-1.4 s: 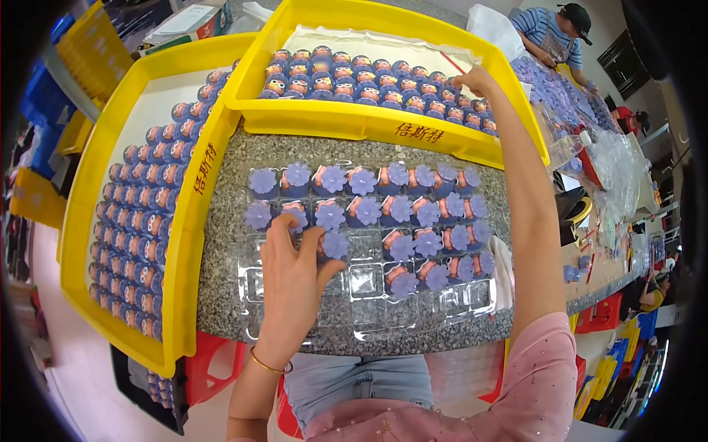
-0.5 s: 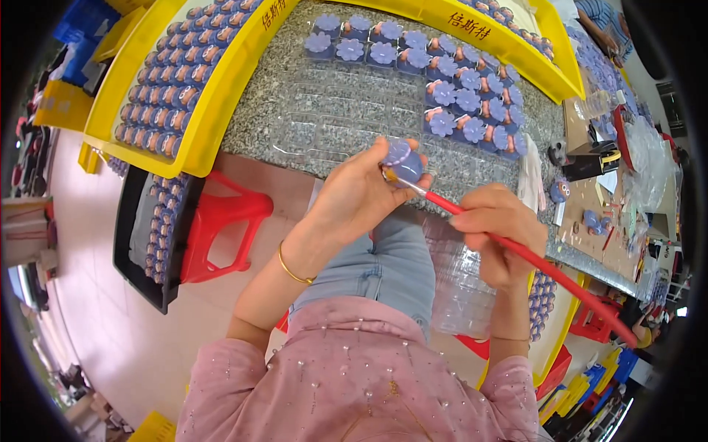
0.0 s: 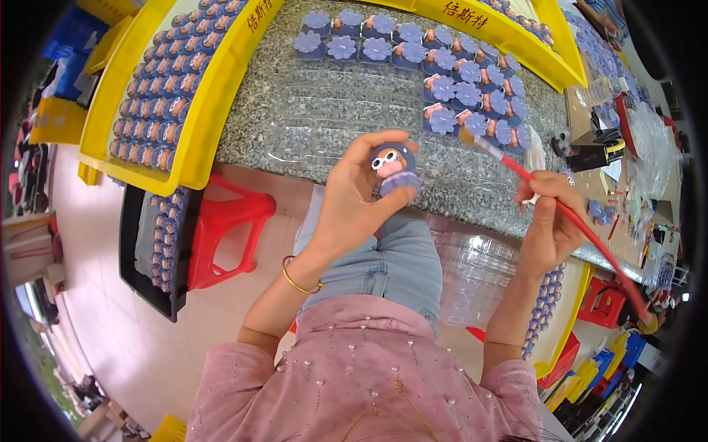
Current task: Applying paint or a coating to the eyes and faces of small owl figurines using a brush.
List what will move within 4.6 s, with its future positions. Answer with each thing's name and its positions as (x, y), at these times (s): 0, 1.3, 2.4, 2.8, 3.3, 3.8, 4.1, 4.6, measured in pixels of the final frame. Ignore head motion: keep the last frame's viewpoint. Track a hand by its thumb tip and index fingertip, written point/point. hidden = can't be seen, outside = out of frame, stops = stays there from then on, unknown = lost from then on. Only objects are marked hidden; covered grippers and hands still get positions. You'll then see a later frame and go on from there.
red-handled paintbrush: (564, 210) (521, 202) (537, 207) (640, 185) (622, 172) (627, 167) (630, 182) (617, 180)
purple owl figurine: (394, 169) (410, 181) (415, 180) (414, 179) (425, 176) (423, 180) (431, 185) (430, 190)
left hand: (409, 190)/(412, 140) (418, 199)/(420, 150) (417, 197)/(428, 151) (412, 197)/(427, 149) (430, 197)/(436, 145) (423, 199)/(439, 152) (428, 200)/(444, 157) (432, 206)/(447, 161)
right hand: (528, 193)/(522, 183) (502, 183)/(501, 161) (535, 190)/(525, 167) (632, 177)/(621, 170) (613, 148)/(612, 163) (617, 147)/(616, 153) (616, 157)/(618, 170) (601, 159)/(606, 165)

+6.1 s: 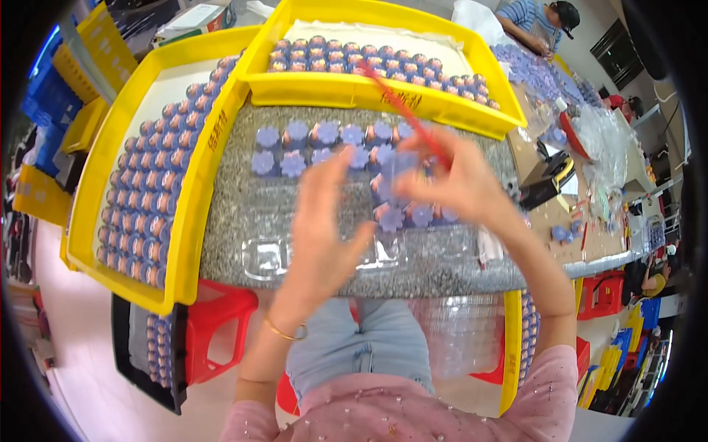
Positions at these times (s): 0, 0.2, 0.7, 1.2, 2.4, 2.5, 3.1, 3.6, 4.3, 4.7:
red-handled paintbrush: (420, 130) (469, 39) (501, 96) (540, 243) (486, 287) (469, 292) (437, 304) (495, 283) (505, 284) (424, 317)
purple owl figurine: (400, 172) (463, 60) hidden hidden hidden hidden hidden hidden hidden hidden
purple owl figurine: (263, 164) (263, 164) (270, 160) (304, 206) (377, 290) (376, 292) (383, 296) (378, 292) (374, 301) (371, 298)
left hand: (356, 220)/(347, 161) (275, 182)/(262, 139) (274, 175)/(268, 149) (265, 181)/(309, 184) (381, 303)/(377, 269) (383, 305)/(377, 272) (392, 309)/(385, 273) (386, 309)/(381, 268) (388, 316)/(379, 272) (383, 312)/(373, 269)
right hand: (408, 172)/(413, 141) (457, 59)/(472, 58) (472, 46)/(485, 53) (560, 252)/(537, 239) (480, 284)/(467, 274) (453, 284)/(442, 275) (412, 293)/(419, 289) (484, 275)/(466, 250) (474, 282)/(458, 282) (382, 319)/(408, 299)

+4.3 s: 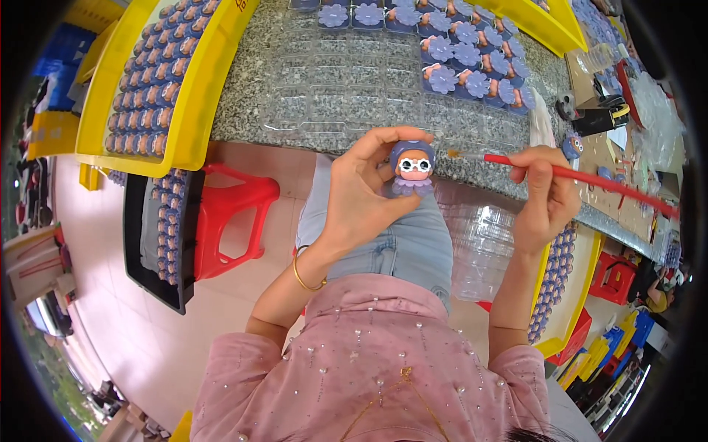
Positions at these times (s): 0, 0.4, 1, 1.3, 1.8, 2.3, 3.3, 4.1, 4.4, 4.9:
red-handled paintbrush: (570, 173) (469, 198) (472, 209) (525, 183) (578, 97) (583, 103) (615, 114) (517, 247) (559, 194) (562, 189)
purple owl figurine: (413, 167) (409, 162) (410, 157) (289, 88) outside hidden hidden hidden hidden hidden
purple owl figurine: (333, 15) (333, 15) (333, 15) (333, 15) (333, 15) (333, 15) (333, 15) (384, 173) (386, 190) (403, 175)
left hand: (426, 191)/(422, 132) (420, 185)/(415, 126) (413, 176)/(415, 122) (309, 111)/(273, 39) outside outside (325, 7)/outside (354, 154)/(394, 156) (369, 173)/(401, 173) (406, 196)/(402, 145)
right hand: (536, 160)/(515, 160) (419, 193)/(454, 170) (426, 173)/(453, 170) (508, 133)/(505, 137) (598, 89)/(576, 101) (610, 115)/(587, 114) (596, 110)/(591, 111) (434, 236)/(431, 216) (492, 175)/(476, 175) (528, 189)/(504, 189)

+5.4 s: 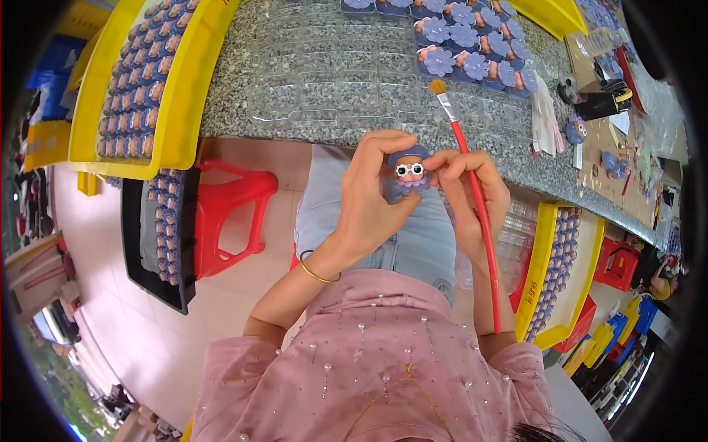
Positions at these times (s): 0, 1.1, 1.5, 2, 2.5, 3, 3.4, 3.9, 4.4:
red-handled paintbrush: (478, 197) (577, 184) (531, 186) (463, 194) (458, 197) (495, 189) (512, 186) (552, 129) (586, 151)
purple owl figurine: (409, 170) (407, 172) (405, 167) (410, 188) (409, 193) (401, 173) (340, 141) outside hidden
left hand: (412, 190)/(413, 140) (401, 191)/(414, 141) (405, 194)/(408, 133) (402, 210)/(426, 156) (403, 212)/(429, 165) (394, 194)/(407, 141) (346, 161)/(317, 98) outside outside
right hand: (448, 172)/(450, 173) (493, 161)/(484, 159) (503, 171)/(493, 157) (437, 186)/(434, 168) (436, 189)/(432, 172) (462, 161)/(462, 144) (495, 146)/(489, 131) (540, 101)/(532, 86) (579, 109)/(576, 89)

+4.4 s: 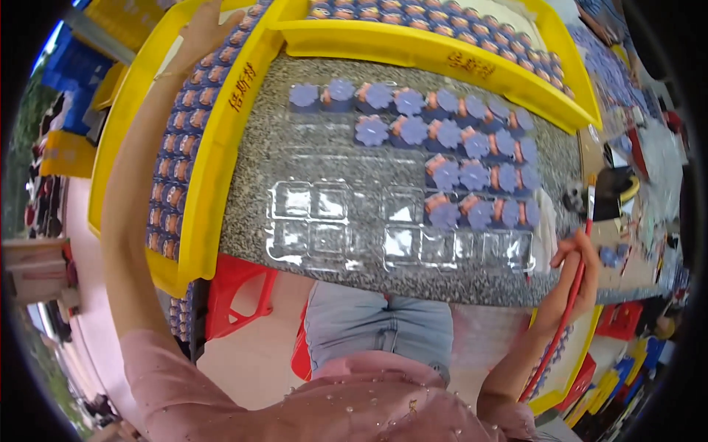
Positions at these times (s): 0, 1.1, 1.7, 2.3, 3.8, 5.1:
red-handled paintbrush: (572, 296) (576, 316) (463, 410) (519, 358) (460, 334) (530, 325)
purple owl figurine: hidden (385, 114) (378, 318) (395, 309) (404, 315) (402, 309)
left hand: (248, 13)/(244, 2) (364, 106)/(375, 111) (359, 300)/(387, 301) (406, 326)/(397, 283) (402, 329)/(419, 292) (397, 308)/(406, 292)
right hand: (577, 254)/(580, 233) (575, 298)/(556, 277) (404, 385)/(408, 375) (475, 339)/(459, 335) (439, 319)/(438, 306) (492, 313)/(478, 301)

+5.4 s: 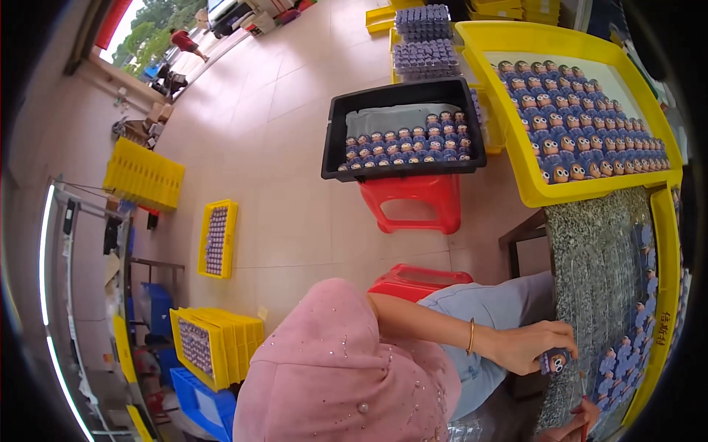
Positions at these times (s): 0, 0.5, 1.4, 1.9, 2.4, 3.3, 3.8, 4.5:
red-handled paintbrush: (585, 414) (559, 407) (549, 419) outside outside outside (492, 426) (493, 426)
purple owl figurine: (554, 360) (554, 375) (553, 376) (556, 376) (554, 369) (549, 372) (546, 383) (546, 388)
left hand: (543, 364)/(571, 357) (541, 384)/(574, 367) (539, 387)/(568, 372) (540, 388)/(575, 370) (540, 383)/(571, 361) (535, 387)/(567, 366) (530, 398)/(567, 380) (530, 403)/(566, 385)
right hand: (585, 410)/(585, 401) (566, 390)/(577, 377) (558, 399)/(567, 388) (571, 440)/(583, 426) outside outside (529, 404)/(541, 402) (525, 407)/(542, 404)

